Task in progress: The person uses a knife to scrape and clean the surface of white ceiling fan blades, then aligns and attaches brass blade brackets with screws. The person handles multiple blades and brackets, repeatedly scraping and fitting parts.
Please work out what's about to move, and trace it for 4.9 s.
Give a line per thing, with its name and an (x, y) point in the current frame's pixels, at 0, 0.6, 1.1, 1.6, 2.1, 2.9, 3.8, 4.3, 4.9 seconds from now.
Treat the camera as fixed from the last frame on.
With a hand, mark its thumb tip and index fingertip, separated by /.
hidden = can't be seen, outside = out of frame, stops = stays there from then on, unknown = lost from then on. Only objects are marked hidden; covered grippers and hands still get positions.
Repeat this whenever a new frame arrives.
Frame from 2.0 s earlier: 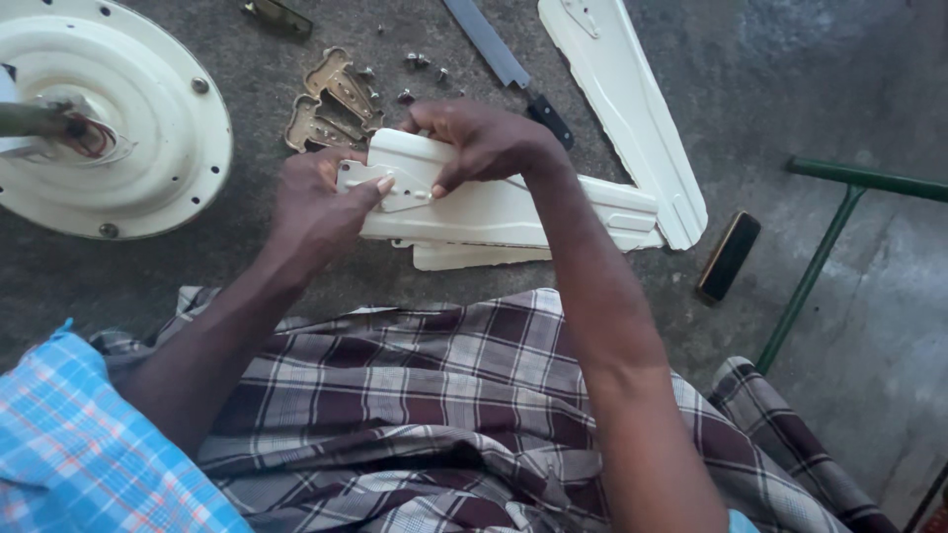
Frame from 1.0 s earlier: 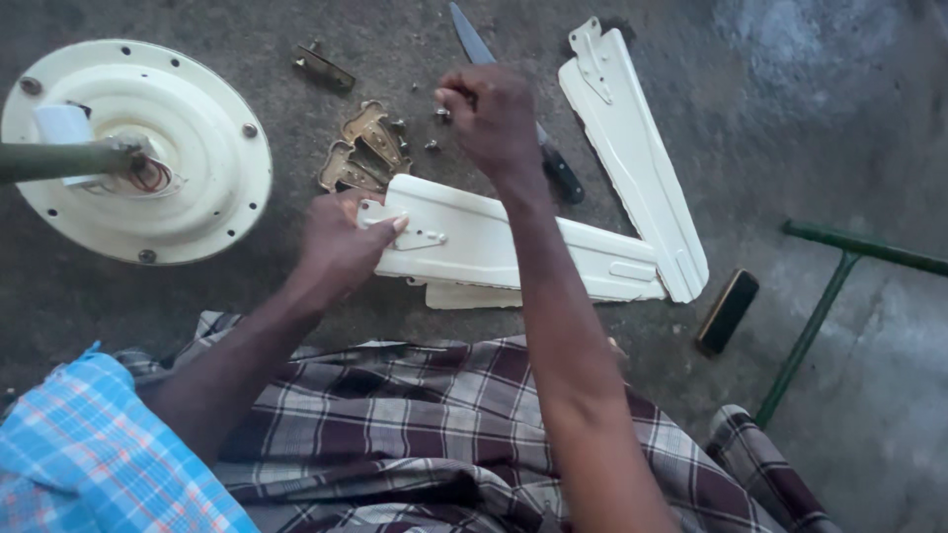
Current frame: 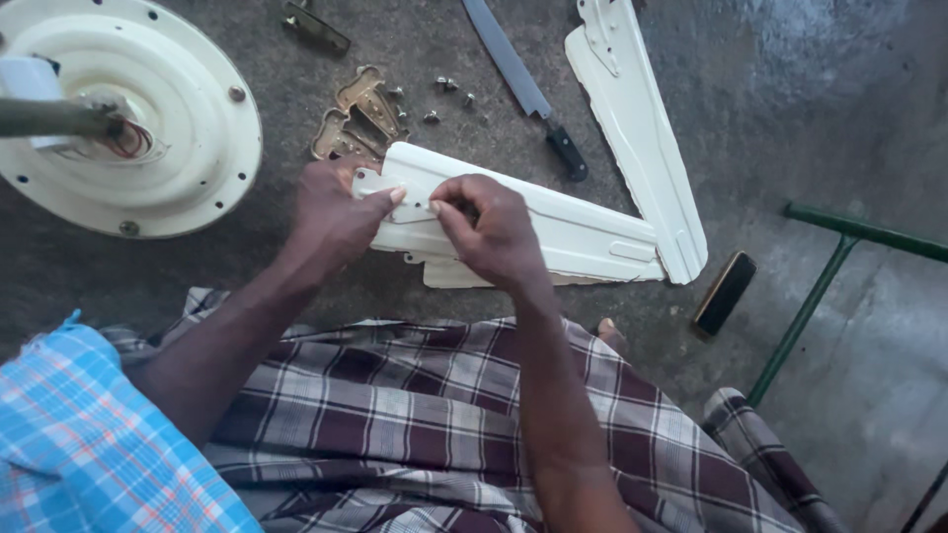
right hand: (436, 207)/(439, 200) (433, 212)/(431, 206) (427, 213)/(429, 206) (426, 209)/(433, 205) (428, 208)/(431, 202) (424, 204)/(430, 201) (429, 204)/(432, 205) (538, 155)/(561, 129) (567, 163)/(586, 134)

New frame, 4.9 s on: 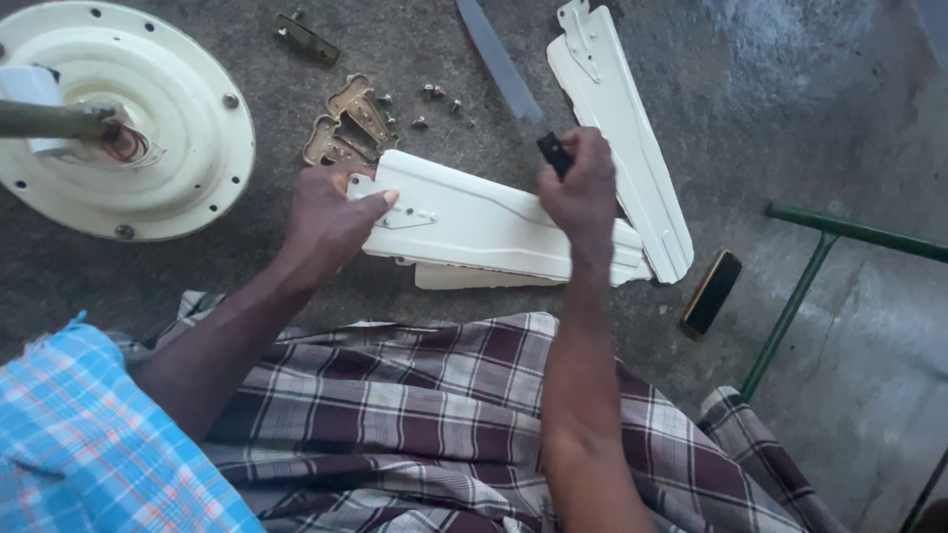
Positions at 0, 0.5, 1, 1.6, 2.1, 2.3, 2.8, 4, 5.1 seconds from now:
white fan blade: (496, 221) (500, 220) (498, 223) (496, 221) (496, 221) (495, 224) (492, 225) (485, 222) (476, 224)
black-handled knife: (520, 95) (472, 85) (470, 63) (615, 66) (592, 41) (660, 96) (627, 162) (579, 165) (498, 224)
right hand: (552, 166)/(569, 137) (600, 140)/(612, 119) (483, 144)/(505, 118) (685, 91)/(695, 86) (665, 16)/outside (719, 79)/(850, 64) (676, 170)/(777, 137) (614, 161)/(703, 132) (567, 244)/(656, 208)

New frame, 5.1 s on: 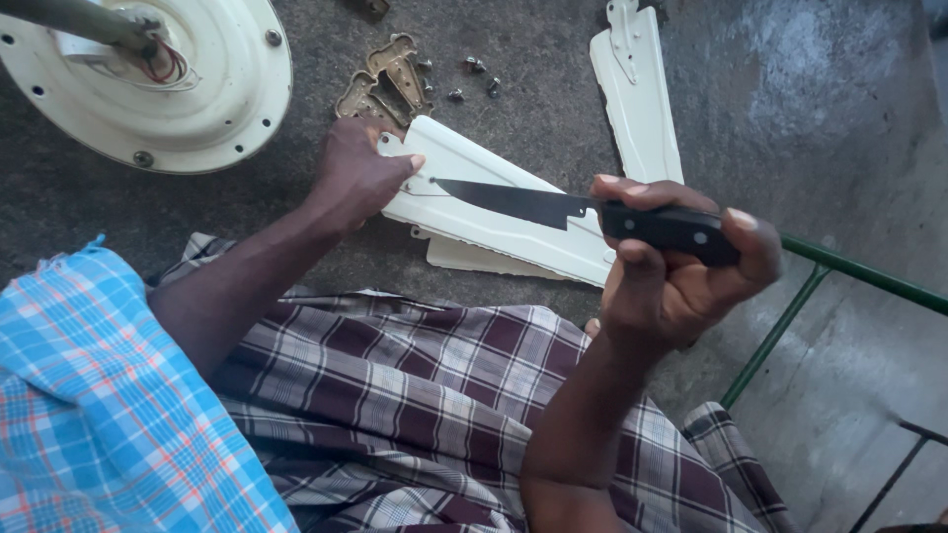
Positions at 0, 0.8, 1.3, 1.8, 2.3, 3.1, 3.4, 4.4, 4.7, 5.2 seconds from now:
black-handled knife: (578, 212) (556, 210) (554, 210) (559, 213) (545, 209) (559, 214) (558, 209) (554, 204) (555, 209) (546, 197)
right hand: (629, 243)/(730, 220) (575, 251)/(686, 220) (595, 242)/(685, 205) (602, 234)/(660, 215) (608, 248)/(627, 212) (606, 212)/(641, 200) (603, 231)/(649, 215) (618, 226)/(657, 195) (614, 232)/(658, 202) (571, 245)/(649, 200)

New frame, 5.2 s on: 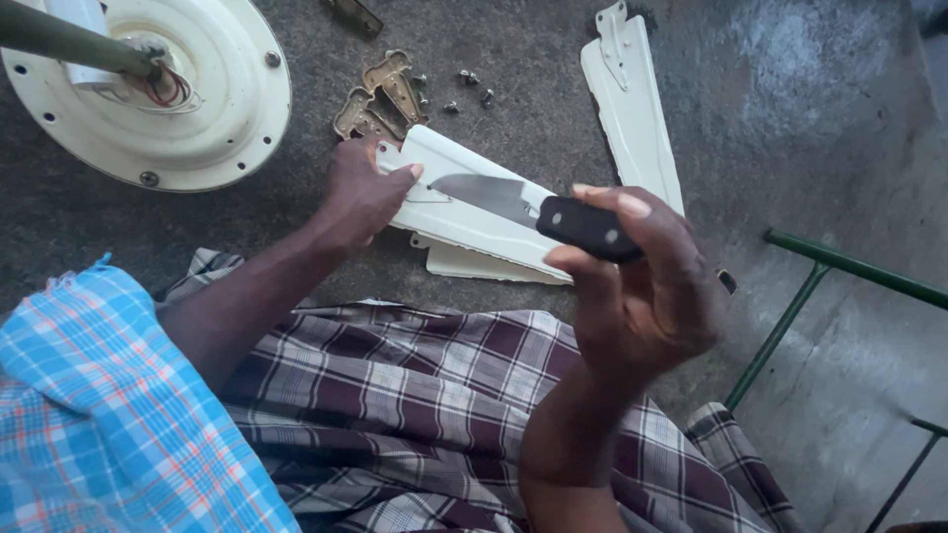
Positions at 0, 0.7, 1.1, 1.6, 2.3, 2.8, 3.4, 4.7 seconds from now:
white fan blade: (501, 210) (502, 210) (503, 210) (512, 209) (535, 202) (522, 207) stops
black-handled knife: (533, 207) (538, 215) (539, 200) (554, 191) (590, 197) (606, 186) (610, 183) (562, 202)
left hand: (419, 171)/(404, 154) (417, 173)/(401, 156) (418, 170)/(405, 157) (420, 165)/(411, 156) (431, 157)/(424, 142) (424, 162)/(417, 148) (422, 163)/(413, 147) (415, 158)/(408, 146)
right hand: (560, 253)/(632, 207) (592, 227)/(648, 206) (601, 235)/(637, 188) (585, 213)/(626, 169) (554, 208)/(604, 179) (568, 187)/(722, 162) (638, 192)/(701, 159) (612, 246)/(607, 232)

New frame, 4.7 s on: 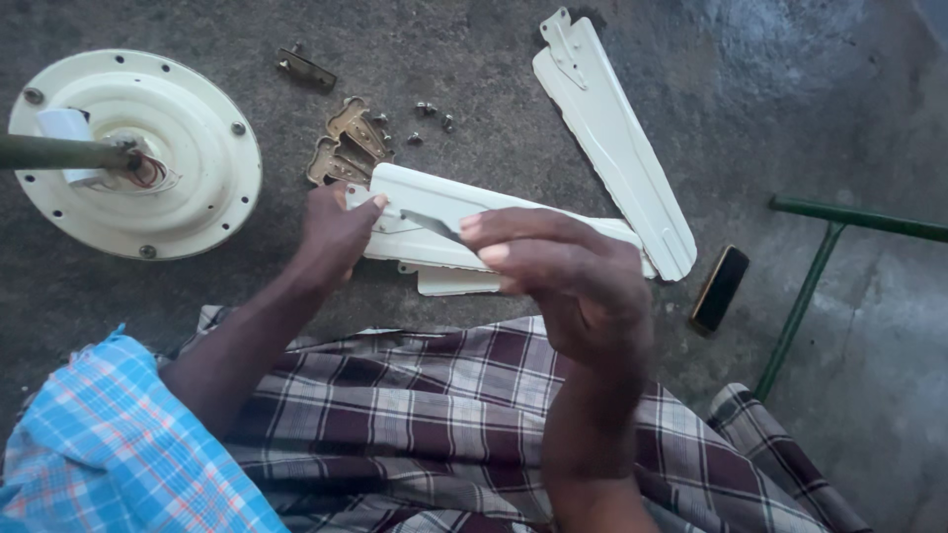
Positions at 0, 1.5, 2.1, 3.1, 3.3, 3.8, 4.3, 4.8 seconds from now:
black-handled knife: (449, 231) (449, 236) (435, 227) (446, 223) (452, 218) stops
right hand: (509, 263)/(494, 251) (451, 273)/(482, 233) (467, 246)/(467, 244) (468, 224)/(487, 197) (470, 219)/(500, 188) (465, 225)/(472, 207) (476, 196)/(492, 182) (482, 233)/(477, 214)

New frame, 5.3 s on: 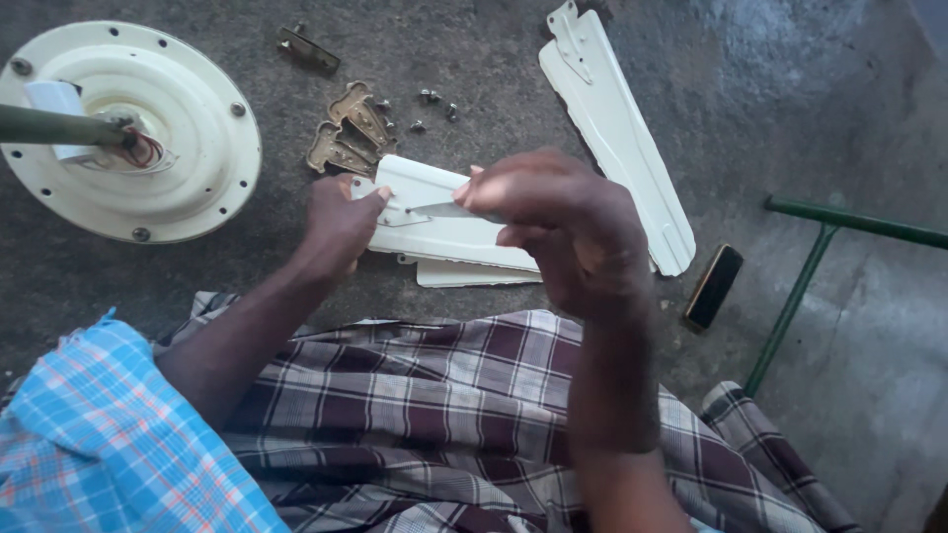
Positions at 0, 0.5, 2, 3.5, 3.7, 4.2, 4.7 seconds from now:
white fan blade: (495, 228) (494, 225) (498, 221) (504, 238) (503, 240) (503, 246) (553, 101)
black-handled knife: (456, 209) (485, 201) (554, 228) (515, 92) stops
small screw: (407, 210) (406, 211) (409, 210) (418, 234) (419, 237) (416, 246) (418, 179)
left hand: (389, 192)/(387, 190) (388, 193)/(385, 187) (394, 194)/(391, 183) (404, 223)/(409, 205) (403, 221)/(405, 206) (407, 218)/(406, 215) (386, 168)/(395, 156)
right hand: (500, 229)/(502, 198) (495, 233)/(522, 178) (564, 246)/(601, 219) (541, 194)/(522, 164) (540, 187)/(519, 159) (528, 198)/(524, 178) (591, 171)/(669, 150)

